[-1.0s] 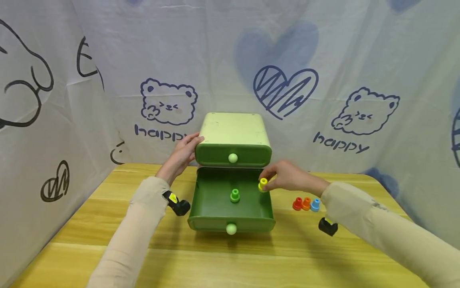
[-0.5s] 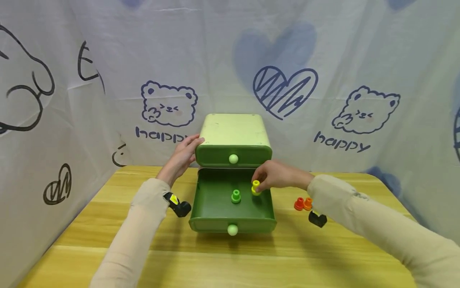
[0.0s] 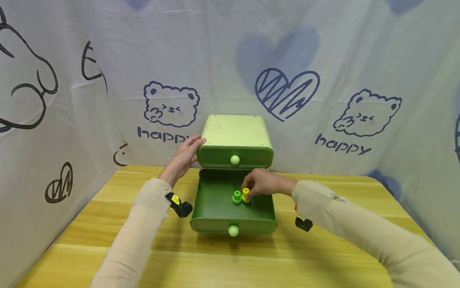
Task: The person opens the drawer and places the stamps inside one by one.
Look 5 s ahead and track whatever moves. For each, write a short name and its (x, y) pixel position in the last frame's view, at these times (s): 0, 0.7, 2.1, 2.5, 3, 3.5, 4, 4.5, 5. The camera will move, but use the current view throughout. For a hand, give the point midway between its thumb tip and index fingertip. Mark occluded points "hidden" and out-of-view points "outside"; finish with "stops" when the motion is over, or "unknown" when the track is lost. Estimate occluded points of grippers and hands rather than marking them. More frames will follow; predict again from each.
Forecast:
green drawer with round knob: (234, 211) (234, 211) (234, 211) (234, 211) (234, 211) (234, 208) (233, 199) (234, 191) (234, 183)
right hand: (243, 193) (240, 194) (241, 224) (232, 234) (230, 231) (231, 226) (230, 212) (231, 200) (231, 188)

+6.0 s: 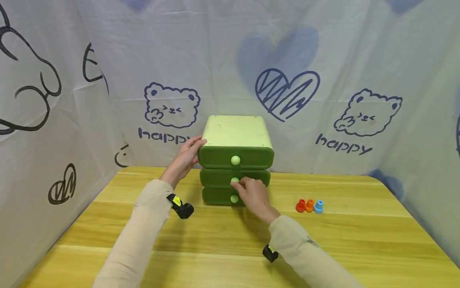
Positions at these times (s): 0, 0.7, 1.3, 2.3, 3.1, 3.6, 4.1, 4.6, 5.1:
green drawer with round knob: (234, 196) (234, 196) (234, 196) (233, 196) (234, 196) (233, 198) (235, 201) (235, 204) (235, 208)
right hand: (232, 184) (232, 182) (232, 183) (233, 200) (234, 202) (234, 204) (235, 207) (235, 213) (233, 217)

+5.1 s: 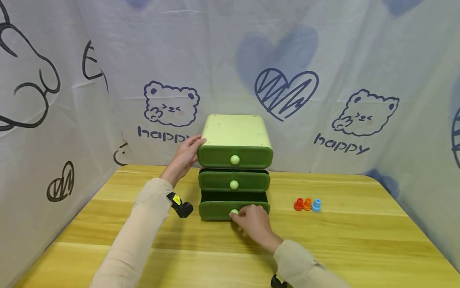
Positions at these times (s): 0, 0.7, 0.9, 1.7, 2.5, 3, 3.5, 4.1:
green drawer with round knob: (234, 206) (233, 211) (233, 213) (232, 218) stops
right hand: (233, 215) (230, 223) (230, 226) (229, 235) (242, 227) (292, 190) (312, 194) (310, 200)

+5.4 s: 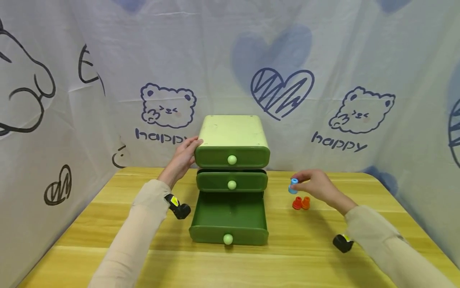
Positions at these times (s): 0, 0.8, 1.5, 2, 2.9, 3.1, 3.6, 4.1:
blue stamp: (293, 186) (262, 196) (249, 212) (242, 212) (239, 216) stops
right hand: (286, 182) (256, 193) (245, 207) (239, 208) (236, 212) (235, 212) (236, 207) (252, 196)

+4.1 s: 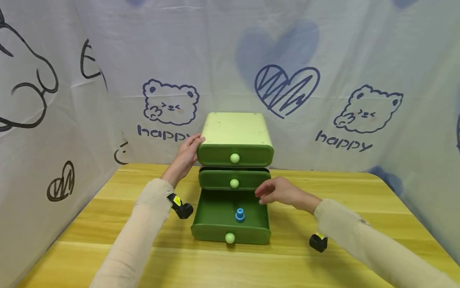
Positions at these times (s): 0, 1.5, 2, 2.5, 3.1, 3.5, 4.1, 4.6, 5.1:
orange stamp: hidden (310, 202) (310, 203) (310, 203) (311, 200) (303, 192) (288, 194) (272, 196) (261, 200)
right hand: (255, 195) (302, 197) (303, 200) (303, 199) (305, 196) (297, 190) (283, 191) (267, 192) (257, 195)

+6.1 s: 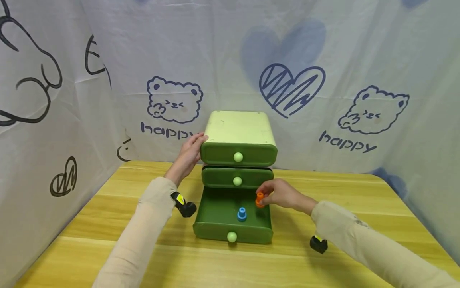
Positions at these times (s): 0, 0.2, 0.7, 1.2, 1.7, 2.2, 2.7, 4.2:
orange stamp: (259, 200) (258, 203) (256, 207) (253, 210) (251, 213) stops
red stamp: (303, 203) (303, 203) (303, 203) (303, 203) (303, 203) (303, 203) (303, 203) (296, 196)
right hand: (256, 196) (254, 198) (253, 204) (250, 207) (248, 208) (250, 205) (279, 189) (290, 192)

